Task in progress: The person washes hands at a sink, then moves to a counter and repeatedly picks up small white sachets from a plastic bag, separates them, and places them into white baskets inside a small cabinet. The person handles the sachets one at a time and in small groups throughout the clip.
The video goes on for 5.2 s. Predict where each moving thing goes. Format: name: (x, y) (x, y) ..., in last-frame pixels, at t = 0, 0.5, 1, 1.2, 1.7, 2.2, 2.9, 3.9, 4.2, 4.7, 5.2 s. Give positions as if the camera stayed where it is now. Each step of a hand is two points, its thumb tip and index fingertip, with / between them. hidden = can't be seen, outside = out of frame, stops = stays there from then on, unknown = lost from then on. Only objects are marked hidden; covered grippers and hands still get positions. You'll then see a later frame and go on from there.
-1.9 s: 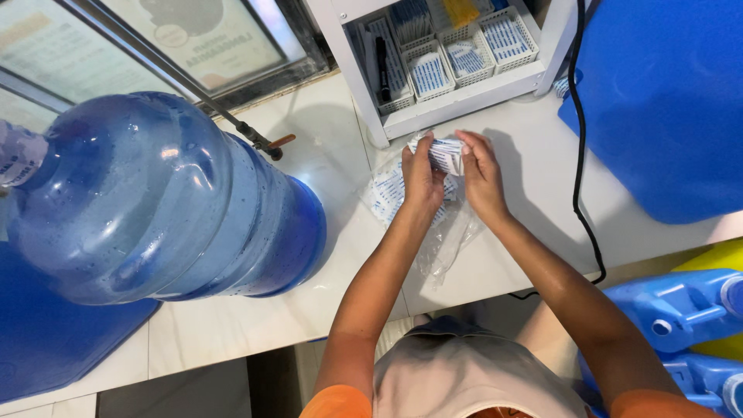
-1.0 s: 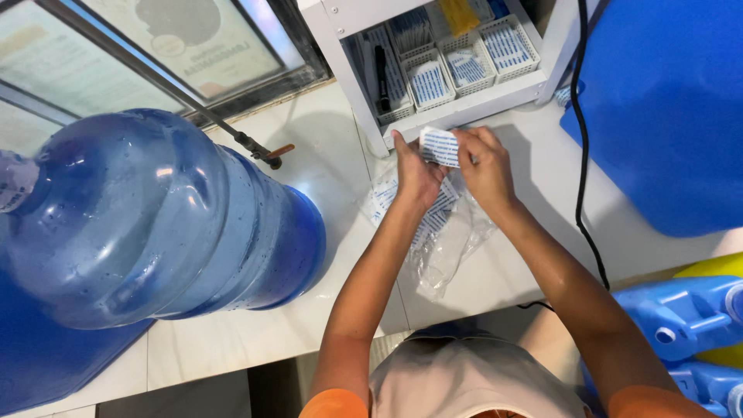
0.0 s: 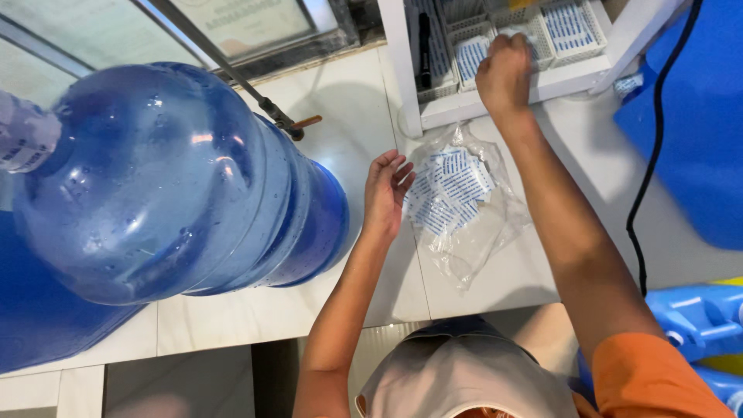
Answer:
stack of white sachets with blue print: hidden (453, 185) (456, 185) (460, 182) (464, 200) (456, 194) (470, 172) (462, 169) (464, 167) (468, 162) (469, 170)
left hand: (394, 161)/(395, 151) (439, 202)/(430, 178) (445, 199)/(445, 178) (449, 186)/(449, 173) (440, 215)/(440, 205) (435, 218)/(426, 188) (444, 187)/(439, 182) (432, 140)/(446, 142) (441, 147)/(437, 133) (461, 158)/(455, 142) (456, 158)/(453, 149)
right hand: (483, 58)/(487, 54) (468, 201)/(469, 172) (465, 197)/(462, 180) (466, 187)/(466, 172) (486, 211)/(469, 190) (480, 210)/(476, 184) (492, 164)/(490, 154) (474, 168)/(471, 144) (481, 169)/(488, 134) (477, 162)/(473, 151) (514, 139)/(505, 132)

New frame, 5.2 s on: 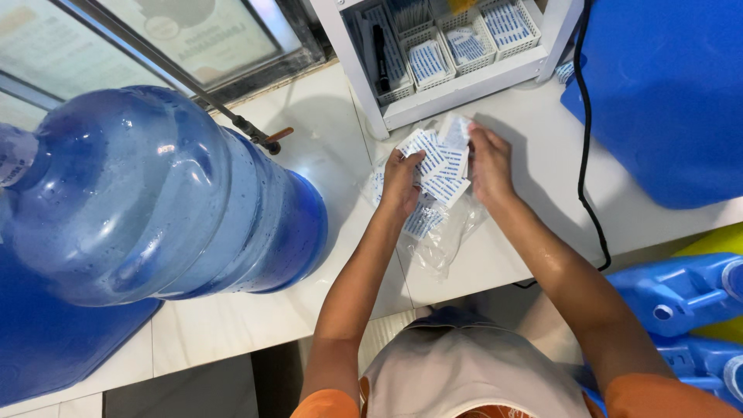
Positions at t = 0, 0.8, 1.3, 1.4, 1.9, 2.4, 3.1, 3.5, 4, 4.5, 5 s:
stack of white sachets with blue print: (437, 163) (431, 157) (431, 151) (432, 150) (434, 155) (435, 152) (429, 157) (427, 155) (432, 148) (436, 144) (438, 141)
left hand: (422, 152)/(420, 145) (417, 148)/(407, 136) (423, 148)/(417, 140) (423, 148)/(418, 139) (423, 156)/(416, 131) (404, 128)/(427, 134) (404, 135)/(423, 140) (414, 133)/(431, 140) (398, 129)/(430, 130) (413, 124)/(418, 135) (421, 123)/(418, 138)
right hand: (473, 129)/(465, 123) (452, 146)/(453, 135) (449, 148)/(445, 136) (453, 148)/(448, 130) (452, 152)/(439, 137) (449, 136)/(447, 133) (474, 125)/(471, 117) (434, 158)/(434, 146) (449, 141)/(448, 137) (455, 154)/(457, 149) (449, 156)/(453, 147)

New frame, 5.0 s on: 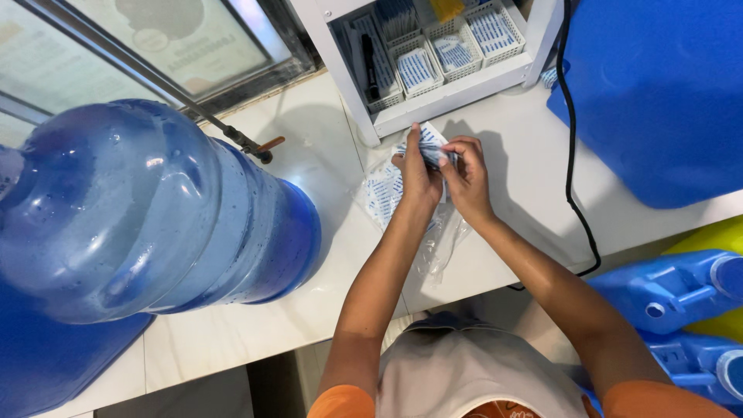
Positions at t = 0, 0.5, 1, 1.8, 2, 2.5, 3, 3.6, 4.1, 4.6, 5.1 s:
left hand: (412, 128)/(409, 144) (406, 132)/(408, 140) (401, 140)/(422, 136) (396, 131)/(426, 140) (404, 128)/(418, 134) (419, 123)/(412, 128) (407, 124)/(407, 130) (405, 121)/(409, 131) (404, 132)/(404, 126) (410, 132)/(419, 113) (431, 152)/(418, 125)
right hand: (441, 160)/(444, 151) (448, 147)/(448, 145) (445, 146)/(445, 145) (451, 157)/(442, 139) (455, 182)/(462, 140) (444, 152)/(442, 136) (442, 137)/(441, 133) (450, 175)/(451, 130) (456, 147)/(450, 126) (455, 142)/(450, 125) (452, 147)/(443, 119)

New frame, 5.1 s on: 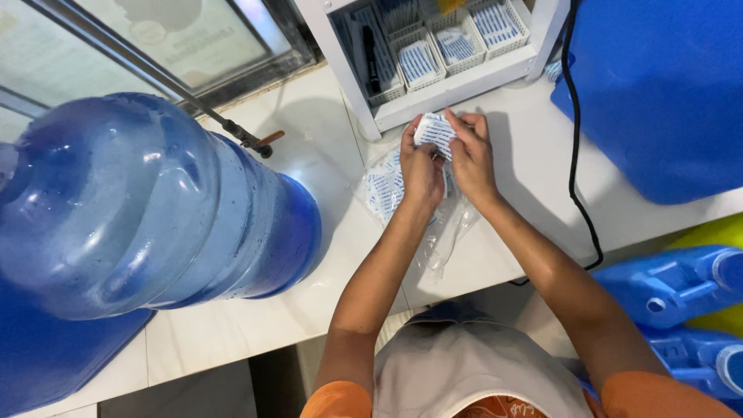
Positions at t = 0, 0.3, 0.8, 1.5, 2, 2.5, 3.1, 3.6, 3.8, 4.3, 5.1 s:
stack of white sachets with blue print: (437, 134) (438, 140) (434, 137) (441, 124) (446, 44) (447, 45) (455, 54) stops
small white sachet with blue print: hidden hidden hidden (400, 121) (381, 152) (391, 147) hidden hidden hidden hidden hidden
left hand: (434, 146)/(420, 118) (426, 149)/(418, 126) (409, 136)/(417, 124) (384, 125)/(387, 126) (364, 153)/(367, 156) (372, 146)/(377, 149) (411, 132)/(415, 124) (414, 193)/(419, 174) (401, 190)/(405, 184) (409, 187)/(403, 173) (404, 223)/(395, 203)
right hand: (455, 140)/(446, 111) (458, 144)/(455, 107) (454, 144)/(450, 124) (459, 128)/(458, 108) (419, 56)/(425, 44) (424, 63)/(428, 51) unknown

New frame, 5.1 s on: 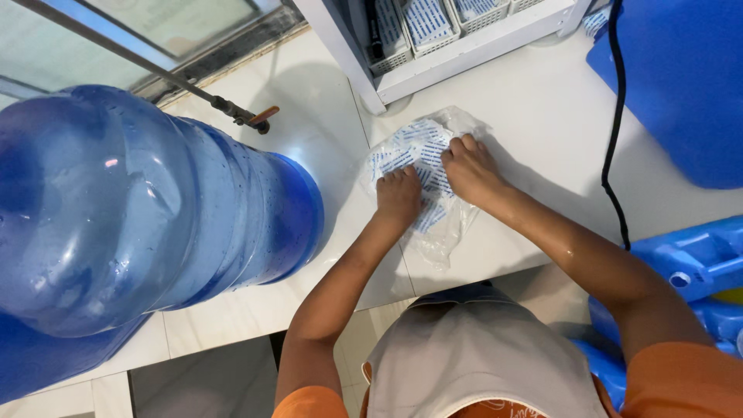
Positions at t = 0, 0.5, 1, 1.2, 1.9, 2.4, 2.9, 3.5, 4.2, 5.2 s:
bunch of white sachets with blue print: (427, 163) (426, 162) (426, 162) (428, 161) (421, 159) (403, 135) (424, 127) (430, 134) (433, 131) (426, 139)
left hand: (416, 196)/(406, 175) (407, 187)/(407, 168) (409, 177)/(411, 159) (410, 174)/(411, 155) (392, 145)/(392, 139) (383, 131)/(382, 121) (408, 127)/(406, 111) (411, 143)/(414, 130) (419, 146)/(419, 134) (403, 140)/(420, 123)
right hand: (456, 169)/(449, 162) (444, 181)/(442, 151) (446, 179)/(439, 153) (445, 170)/(440, 148) (459, 154)/(458, 152) (449, 146)/(436, 140) (464, 120)/(464, 103) (468, 117)/(470, 101) (468, 116)/(468, 112) (437, 139)/(441, 107)

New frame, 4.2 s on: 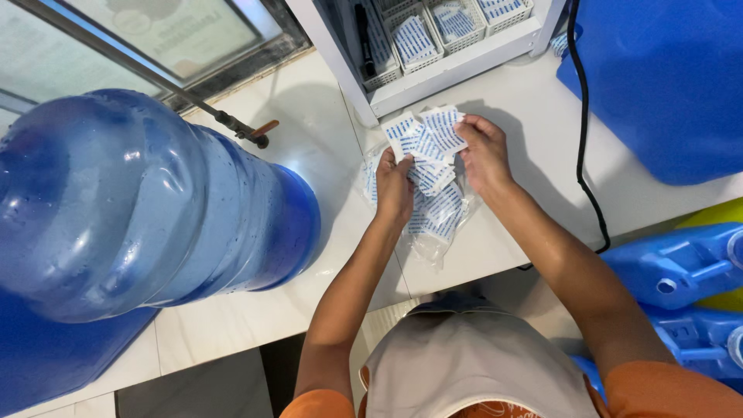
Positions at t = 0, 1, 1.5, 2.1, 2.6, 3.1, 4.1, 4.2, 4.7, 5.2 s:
bunch of white sachets with blue print: (425, 142) (418, 150) (459, 123) (444, 135) (430, 139) (431, 160) (417, 150) (416, 151) (413, 149) (411, 146)
left hand: (412, 156)/(412, 145) (397, 151)/(413, 136) (408, 161)/(410, 157) (408, 130)/(412, 124) (418, 157)/(397, 131) (418, 172)/(412, 148) (407, 152)/(409, 148) (406, 150)/(409, 147) (399, 149)/(407, 145) (396, 151)/(400, 144)
right hand: (457, 127)/(457, 123) (429, 148)/(431, 120) (474, 122)/(476, 106) (454, 144)/(455, 129) (447, 153)/(446, 135) (445, 173)/(446, 143) (443, 150)/(442, 137) (441, 150)/(440, 140) (444, 165)/(445, 165) (514, 105)/(512, 101)

